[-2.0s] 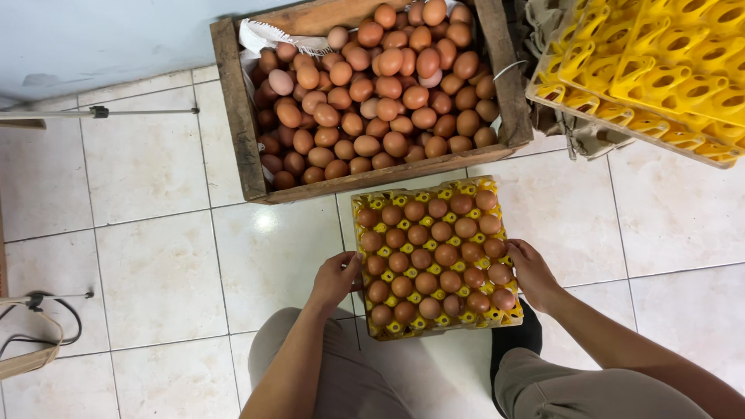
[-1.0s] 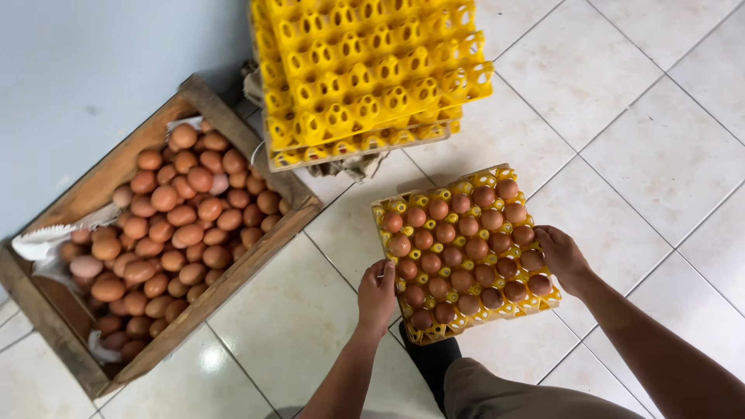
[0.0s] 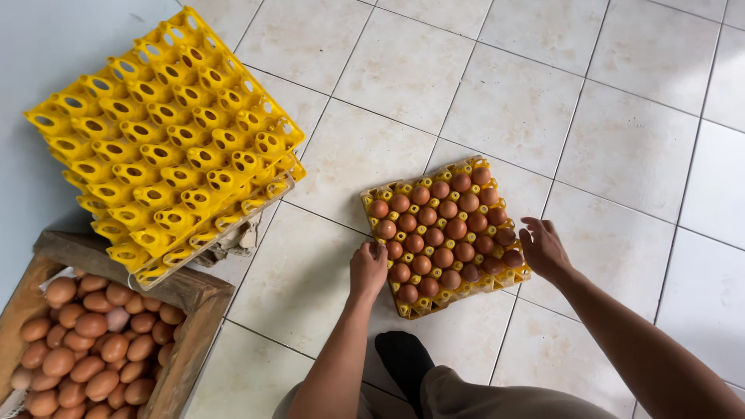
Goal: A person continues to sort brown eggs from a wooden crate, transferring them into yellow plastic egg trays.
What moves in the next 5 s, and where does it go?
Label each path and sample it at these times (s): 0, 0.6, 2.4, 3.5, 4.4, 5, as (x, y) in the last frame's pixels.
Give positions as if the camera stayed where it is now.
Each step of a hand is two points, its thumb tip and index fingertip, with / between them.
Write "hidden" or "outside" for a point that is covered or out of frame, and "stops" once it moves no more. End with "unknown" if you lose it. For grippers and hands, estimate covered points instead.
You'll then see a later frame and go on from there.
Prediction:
yellow tray full of eggs: (443, 236) (447, 237) (318, 64) (308, 44) stops
yellow plastic egg tray: (166, 128) (166, 128) (166, 128) (176, 126) (190, 354) (262, 413)
left hand: (383, 244)/(381, 252) (385, 265)/(379, 251) (371, 309)/(372, 296) (148, 250)/(128, 247) outside outside
right hand: (523, 231)/(522, 222) (459, 308)/(459, 296) (335, 95)/(346, 79) (263, 104)/(280, 107) (285, 293)/(277, 275) (301, 368)/(312, 359)

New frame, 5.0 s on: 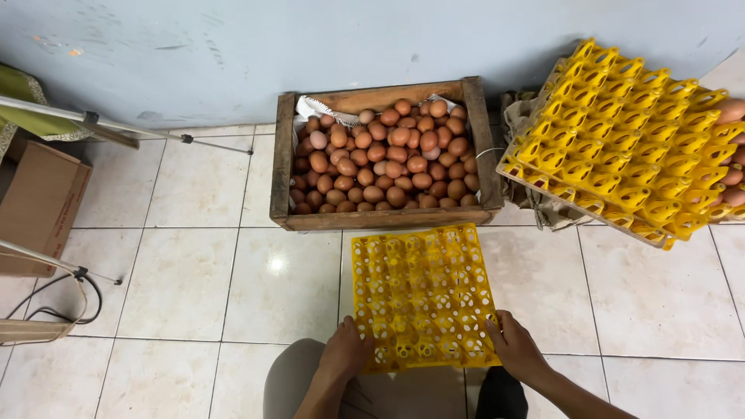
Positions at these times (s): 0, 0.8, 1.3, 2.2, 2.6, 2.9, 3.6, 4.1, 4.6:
yellow plastic egg tray: (424, 298) (412, 288) stops
brown egg: hidden hidden hidden hidden (375, 188) (359, 210) (361, 245) stops
brown egg: hidden hidden hidden (429, 212) (422, 185) (438, 224) (458, 246) (456, 244) (453, 240)
left hand: (370, 337)/(359, 333) (355, 328)/(354, 318) (346, 279)/(345, 270) (370, 199)/(369, 183) (380, 198)/(369, 184) (369, 218)/(356, 208) (366, 256)/(360, 242) (364, 257)/(360, 240) (359, 256)/(359, 245)
right hand: (488, 320)/(487, 323) (465, 319)/(473, 310) (472, 282)/(468, 275) (439, 221)/(425, 208) (422, 198)/(424, 178) (441, 236)/(435, 210) (462, 258)/(458, 240) (459, 256)/(457, 240) (440, 208)/(444, 202)

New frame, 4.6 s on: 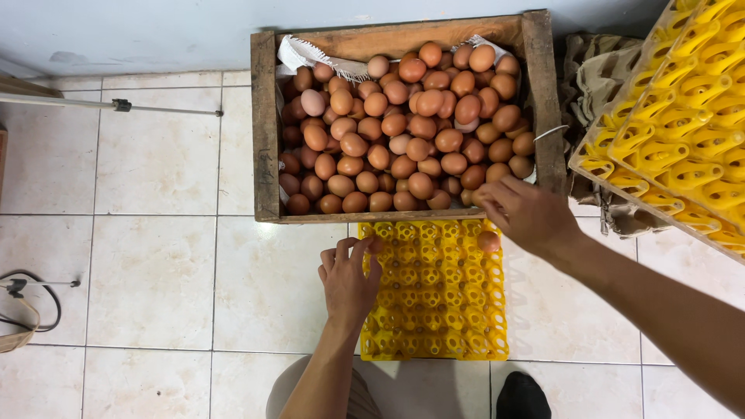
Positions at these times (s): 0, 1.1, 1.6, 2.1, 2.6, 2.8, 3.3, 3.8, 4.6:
brown egg: hidden hidden (409, 187) (395, 254) (397, 246) stops
brown egg: hidden (506, 191) (485, 248) (464, 241) stops
brown egg: hidden hidden hidden (485, 197) (485, 197) (485, 197) (485, 197) (484, 198) (467, 232)
left hand: (372, 261)/(371, 244) (411, 191)/(432, 180) (414, 203)/(399, 178) (400, 269)/(388, 246) (401, 260)/(392, 238) (400, 259)/(394, 238) (400, 261)/(396, 240) (382, 235)/(391, 222) (358, 188)/(355, 188)
right hand: (481, 206)/(486, 196) (493, 216)/(508, 172) (487, 265)/(479, 239) (467, 254)/(457, 234) (466, 258)/(459, 233) (466, 259)/(463, 238) (476, 190)/(472, 180) (484, 209)/(465, 205) (462, 255)/(453, 213)

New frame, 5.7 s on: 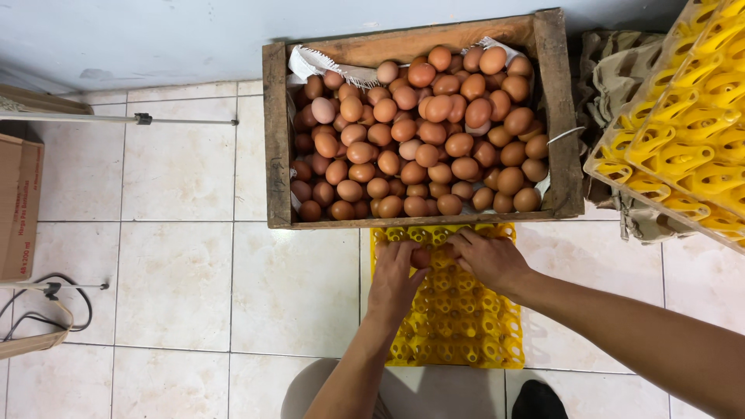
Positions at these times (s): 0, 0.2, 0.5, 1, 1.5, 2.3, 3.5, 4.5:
brown egg: (420, 257) (433, 254) stops
brown egg: hidden hidden hidden hidden hidden (487, 193) (509, 269) (502, 271)
left hand: (426, 271)/(417, 246) (438, 268)/(428, 247) (433, 267)/(428, 243) (437, 266)/(434, 242) (420, 241)/(426, 230) (410, 190)/(407, 195) (413, 290)/(399, 270) (400, 292)/(390, 273)
right hand: (456, 259)/(455, 246) (458, 263)/(458, 250) (480, 247)/(478, 238) (490, 202)/(477, 188) (509, 193)/(497, 188) (473, 207)/(473, 176) (509, 285)/(504, 265) (505, 285)/(505, 267)

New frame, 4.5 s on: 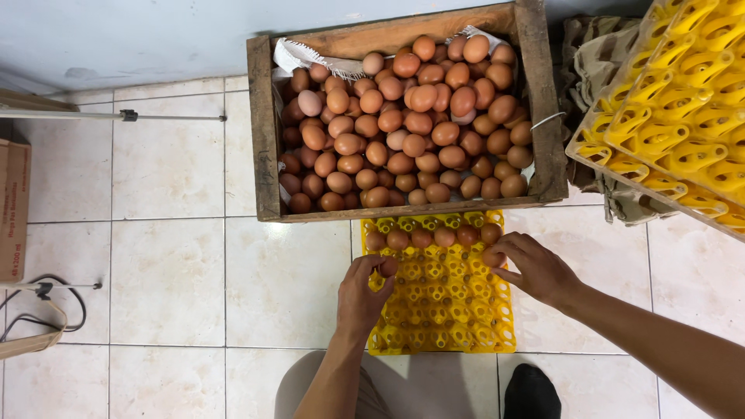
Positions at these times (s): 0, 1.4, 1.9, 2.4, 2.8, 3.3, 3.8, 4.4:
brown egg: hidden hidden hidden hidden (411, 147) (412, 147) (408, 251) (399, 263)
brown egg: hidden (440, 133) (440, 133) (469, 177) (501, 243) (480, 264) (467, 256) (469, 261)
left hand: (392, 279)/(381, 261) (377, 269)/(376, 251) (387, 261)/(394, 248) (416, 246)/(422, 230) (413, 164)/(400, 143) (419, 154)/(402, 141) (410, 265)/(398, 246) (402, 267)/(397, 256)
right hand: (496, 270)/(496, 253) (449, 161)/(441, 133) (448, 144)/(445, 137) (465, 185)/(460, 154) (501, 250)/(496, 229) (477, 277)/(470, 257) (472, 267)/(465, 256) (518, 288)/(507, 269)

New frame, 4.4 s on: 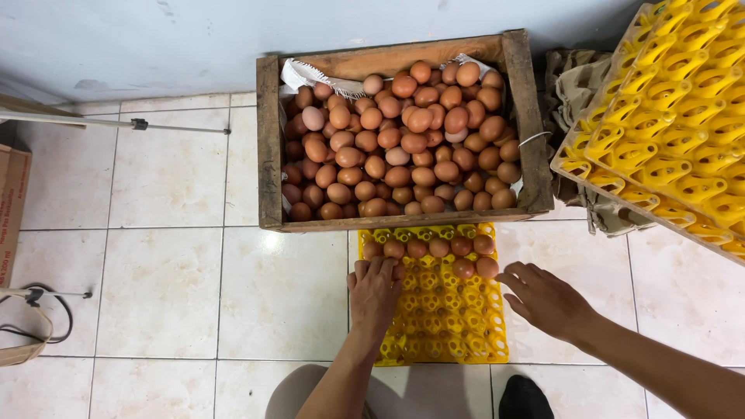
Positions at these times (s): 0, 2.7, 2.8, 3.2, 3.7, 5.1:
brown egg: hidden hidden hidden hidden (363, 200) (412, 246)
brown egg: hidden hidden hidden hidden (447, 175) (446, 276)
left hand: (400, 275)/(395, 264) outside (288, 411)/(304, 403) (364, 243)/(374, 235) (361, 203)/(365, 196) (417, 261)/(417, 238)

